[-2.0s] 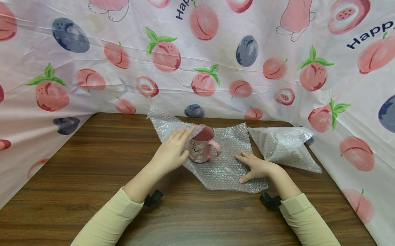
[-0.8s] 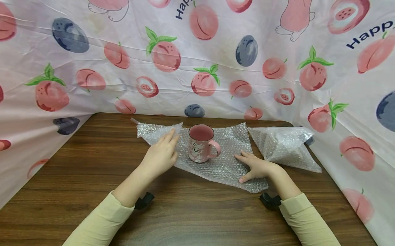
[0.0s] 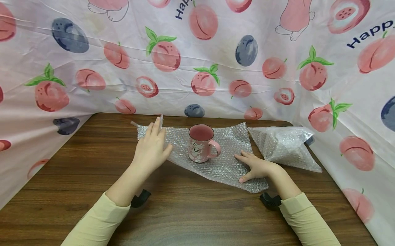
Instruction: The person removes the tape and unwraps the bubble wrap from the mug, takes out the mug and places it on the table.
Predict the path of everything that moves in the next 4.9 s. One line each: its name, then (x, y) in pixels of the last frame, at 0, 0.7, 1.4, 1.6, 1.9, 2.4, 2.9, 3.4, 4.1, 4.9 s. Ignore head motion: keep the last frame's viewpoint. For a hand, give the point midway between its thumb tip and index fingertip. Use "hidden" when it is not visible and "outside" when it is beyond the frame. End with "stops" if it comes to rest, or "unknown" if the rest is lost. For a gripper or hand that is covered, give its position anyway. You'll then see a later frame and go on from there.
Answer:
left hand: (161, 136) (156, 138) (150, 151) (150, 153) (149, 159) (148, 163) (148, 162) (150, 162) (155, 162) (156, 165)

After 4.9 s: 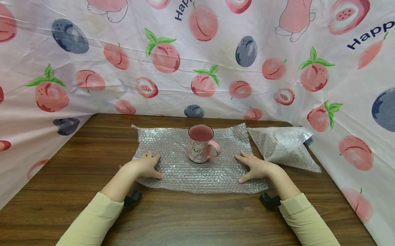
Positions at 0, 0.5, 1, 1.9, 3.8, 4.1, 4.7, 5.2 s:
left hand: (156, 165) (157, 164) (161, 155) (171, 149) (204, 151) (208, 151) stops

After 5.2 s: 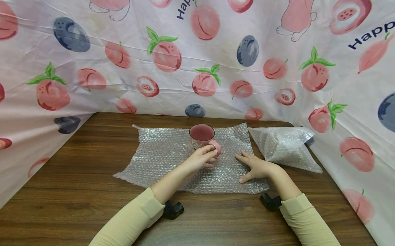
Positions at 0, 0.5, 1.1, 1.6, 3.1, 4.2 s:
pink patterned mug: (202, 140) (201, 139) (200, 138) (198, 137) (195, 129) (178, 116)
left hand: (211, 150) (208, 151) (201, 148) (197, 147) (189, 138) (170, 124)

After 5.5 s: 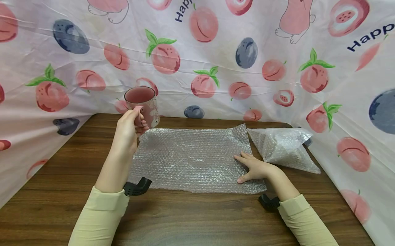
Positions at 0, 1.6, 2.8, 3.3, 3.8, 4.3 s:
pink patterned mug: (143, 107) (114, 107) (108, 116) (109, 121) (111, 123) (111, 124)
left hand: (136, 113) (107, 113) (103, 119) (104, 122) (105, 124) (106, 126)

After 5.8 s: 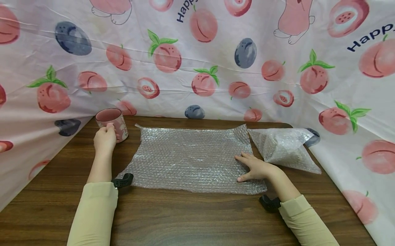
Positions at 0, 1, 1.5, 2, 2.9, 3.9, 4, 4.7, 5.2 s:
left hand: (106, 127) (101, 124) (117, 117) (134, 114) (171, 119) (214, 126) (217, 127) (238, 130) (249, 135)

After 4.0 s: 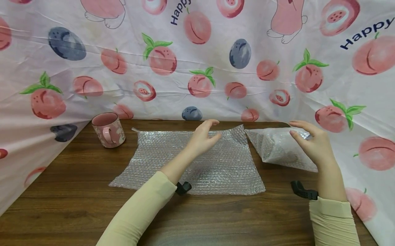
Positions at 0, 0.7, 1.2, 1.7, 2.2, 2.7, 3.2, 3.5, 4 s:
left hand: (213, 128) (234, 131) (246, 136) (253, 139) (259, 143) (262, 146) stops
right hand: (282, 127) (294, 127) (296, 132) (291, 137) (289, 140) (290, 143) (289, 146) stops

